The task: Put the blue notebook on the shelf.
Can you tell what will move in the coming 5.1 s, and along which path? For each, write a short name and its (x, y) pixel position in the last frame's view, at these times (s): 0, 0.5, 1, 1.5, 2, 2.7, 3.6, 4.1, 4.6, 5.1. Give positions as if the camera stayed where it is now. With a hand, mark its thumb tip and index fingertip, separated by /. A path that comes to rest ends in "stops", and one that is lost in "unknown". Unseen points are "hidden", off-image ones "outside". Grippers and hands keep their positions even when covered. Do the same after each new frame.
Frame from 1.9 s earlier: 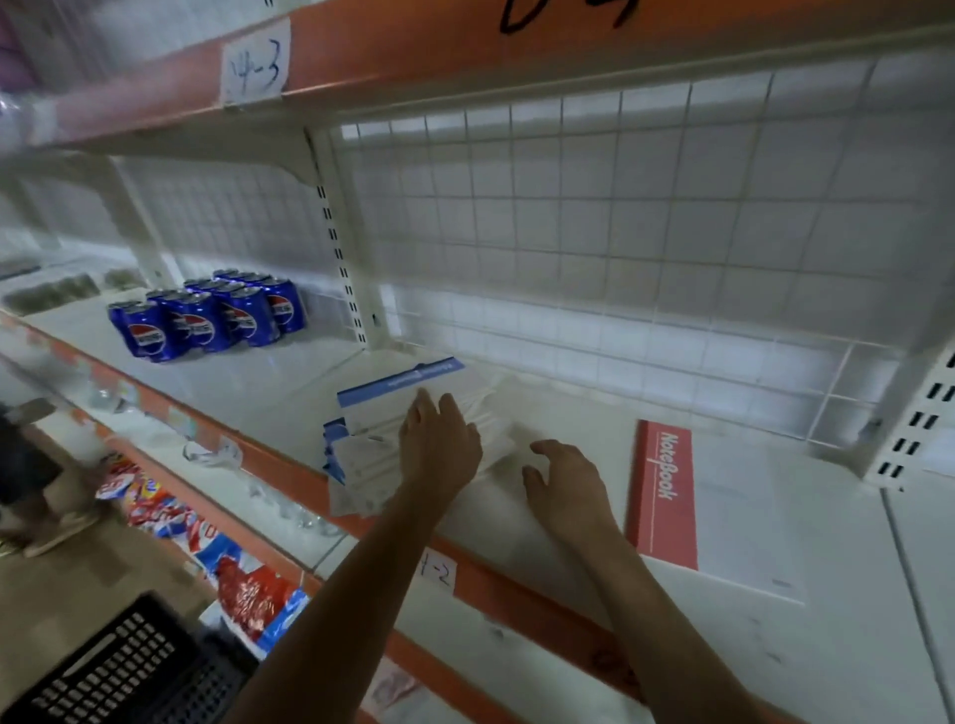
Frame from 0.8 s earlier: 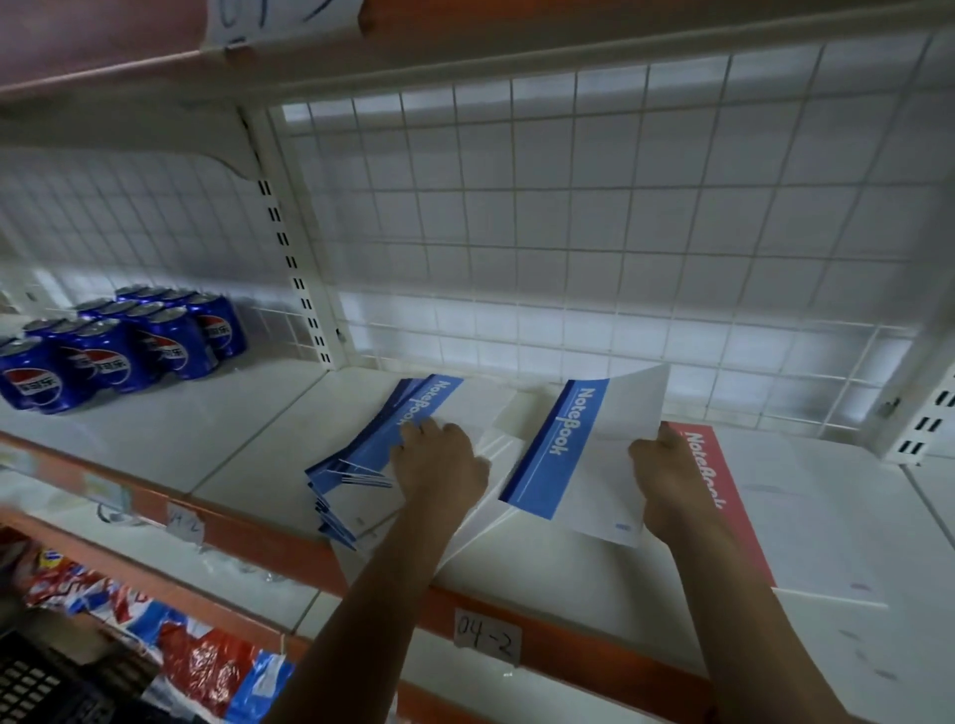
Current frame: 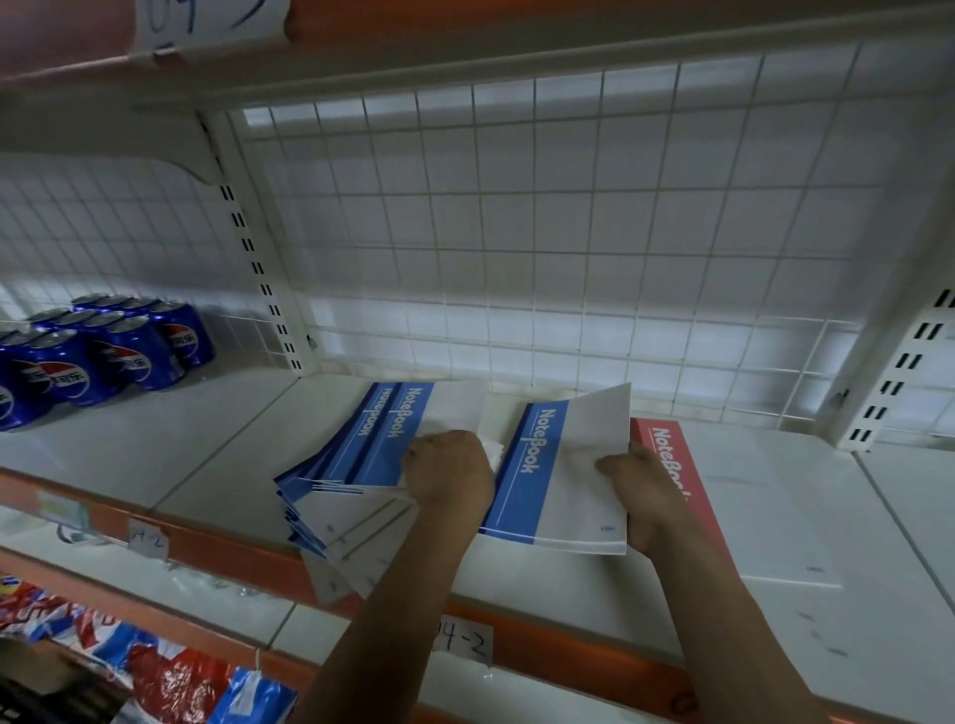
bunch of blue and white notebooks: (567, 472) (615, 418) (599, 428) (676, 427) outside outside outside outside outside outside
left hand: (466, 466)/(447, 448) (565, 393)/(523, 370) (534, 448)/(538, 437) (583, 463)/(591, 456) outside outside outside outside outside outside
right hand: (600, 459)/(589, 440) (637, 435)/(630, 410) (627, 477)/(621, 431) (701, 507)/(713, 505) outside outside outside outside outside outside

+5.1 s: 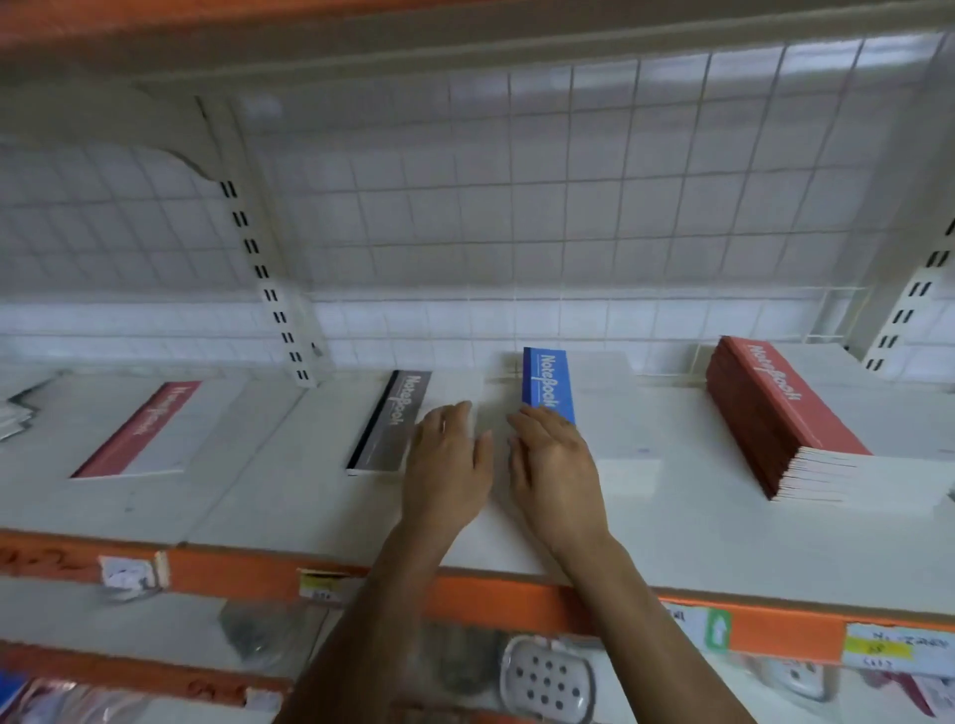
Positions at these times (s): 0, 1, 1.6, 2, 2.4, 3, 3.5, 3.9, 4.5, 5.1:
bunch of blue and white notebooks: hidden outside outside outside (35, 411) (13, 415) (10, 425) (8, 429) outside (33, 365)
left hand: (485, 426)/(466, 406) outside outside outside outside outside/(9, 415) outside/(2, 416) (18, 425)/(51, 398) outside outside
right hand: (517, 444)/(509, 430) outside/(9, 488) outside/(8, 418) outside/(13, 418) (54, 420)/(68, 406) (48, 425)/(36, 419) (48, 409)/(51, 410) (32, 413)/(36, 399) (35, 426)/outside (72, 424)/(78, 401)

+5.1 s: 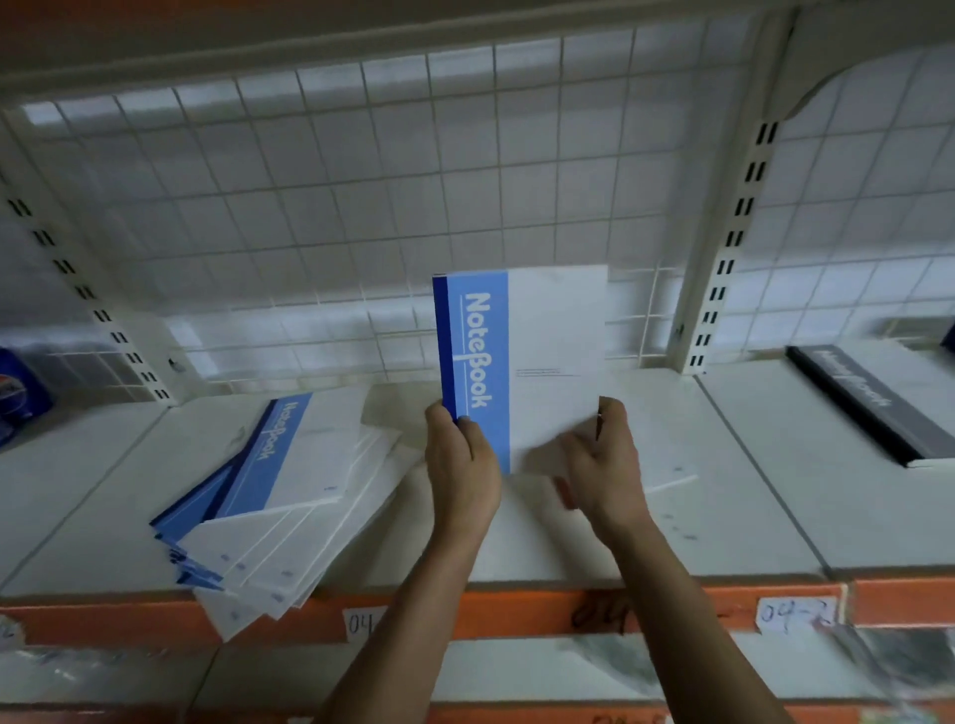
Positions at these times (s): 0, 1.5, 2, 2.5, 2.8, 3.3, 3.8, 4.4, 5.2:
bunch of blue and white notebooks: (524, 370) outside outside outside outside outside outside outside hidden
left hand: (459, 421)/(464, 421) outside outside outside outside outside outside outside/(928, 487) (521, 484)/(476, 446)
right hand: (573, 438)/(575, 410) outside outside outside outside outside outside outside (558, 497)/(535, 452)

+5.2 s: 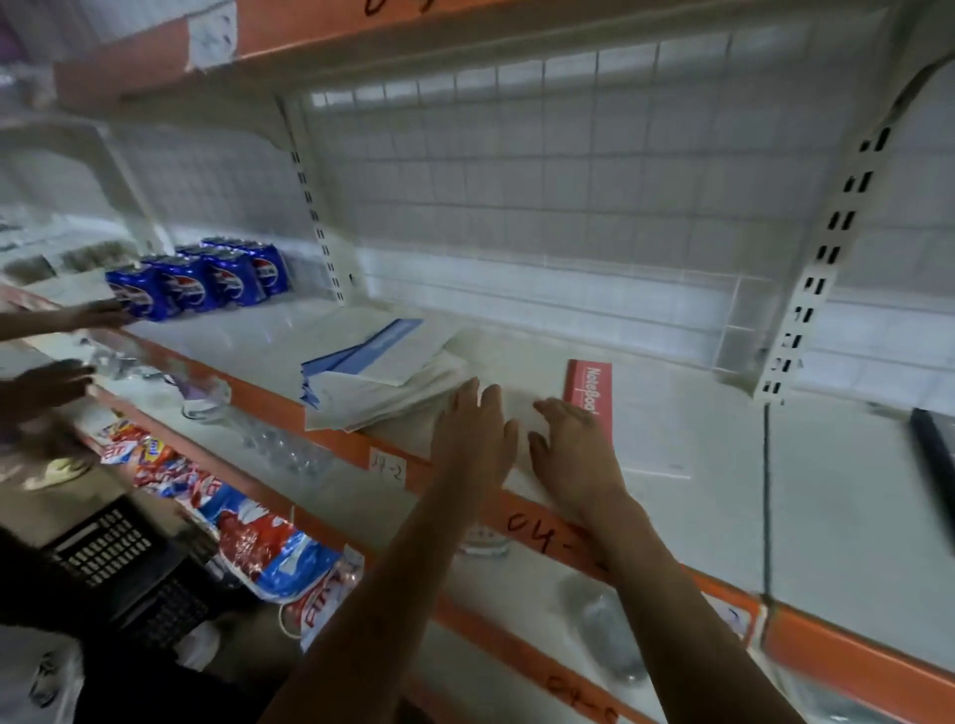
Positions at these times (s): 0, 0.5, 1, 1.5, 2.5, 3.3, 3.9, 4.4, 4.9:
bunch of blue and white notebooks: (395, 349) (395, 349) (503, 372) (503, 368) (526, 375) (543, 316) (515, 353) (719, 389) outside
left hand: (512, 412)/(491, 374) (430, 377)/(406, 351) (476, 342)/(473, 348) (490, 354)/(488, 366) (467, 334)/(464, 342) (511, 309)/(510, 305) (471, 371)/(479, 366) (613, 440)/(651, 360) outside
right hand: (532, 430)/(535, 395) (491, 393)/(499, 369) (528, 386)/(515, 366) (529, 354)/(512, 356) (566, 376)/(562, 360) (571, 341)/(580, 303) (535, 402)/(556, 367) (733, 468)/(749, 439) outside

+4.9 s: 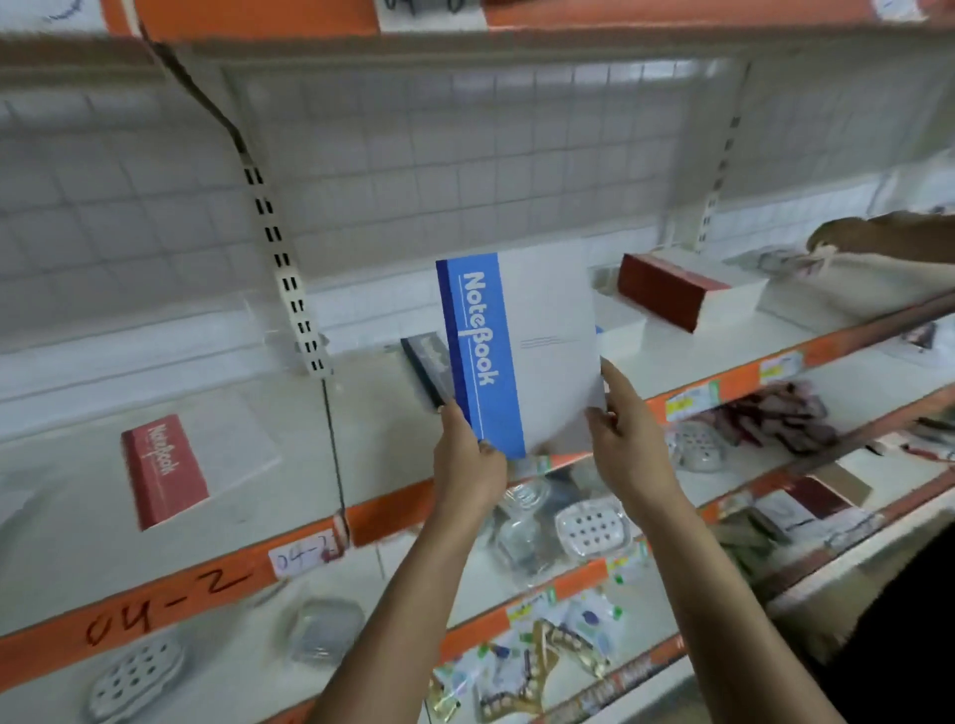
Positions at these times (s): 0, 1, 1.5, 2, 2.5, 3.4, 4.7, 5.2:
bunch of blue and white notebooks: (522, 351) (575, 303) (565, 312) (563, 312) (566, 303) stops
left hand: (476, 444)/(473, 401) (615, 331)/(588, 320) (599, 332)/(573, 321) (587, 346)/(557, 333) (534, 327)/(502, 331) (169, 535)/(115, 528) outside outside
right hand: (598, 415)/(588, 358) (643, 298)/(637, 289) (610, 313)/(615, 291) (617, 325)/(612, 300) (559, 337)/(542, 305) (216, 532)/(213, 509) (109, 481)/(109, 436) (104, 479)/(102, 435)

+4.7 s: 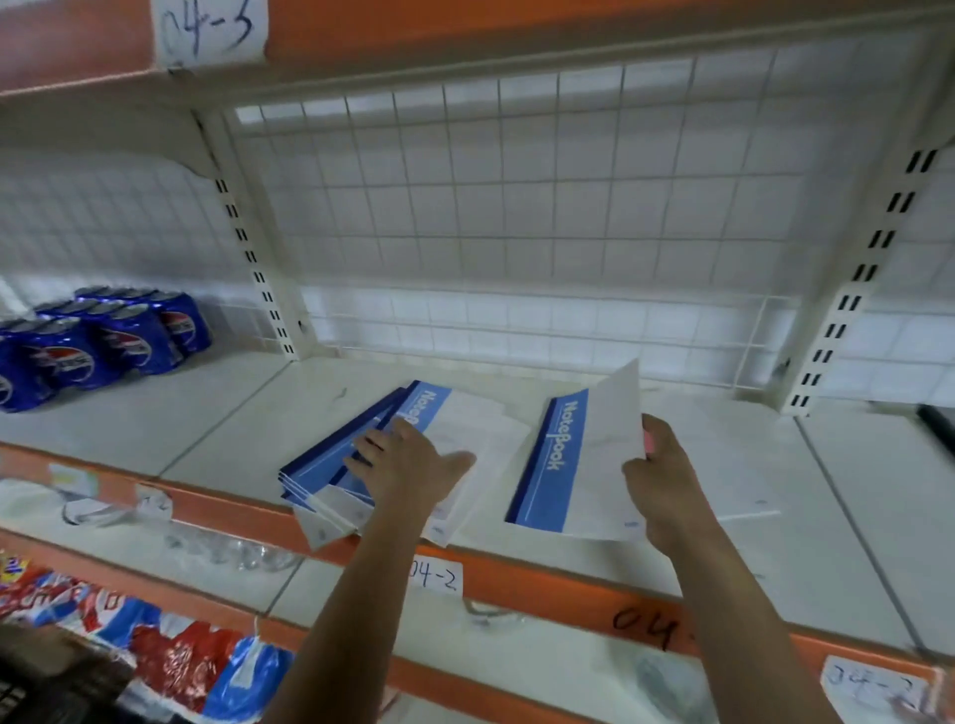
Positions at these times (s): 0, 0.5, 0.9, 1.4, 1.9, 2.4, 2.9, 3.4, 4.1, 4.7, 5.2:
bunch of blue and white notebooks: (582, 460) (578, 459) (572, 439) (592, 462) (566, 421) (540, 410) (623, 418) outside outside outside outside
left hand: (467, 449)/(392, 414) (400, 366)/(385, 375) (519, 404)/(517, 410) (474, 449)/(404, 409) (519, 386)/(519, 400) (499, 431)/(501, 440) (561, 448)/(565, 425) outside outside outside outside
right hand: (628, 460)/(623, 411) (631, 459)/(632, 412) (625, 410)/(615, 402) (635, 444)/(633, 419) (599, 428)/(632, 378) (587, 462)/(589, 428) (688, 487)/(695, 458) outside outside outside outside

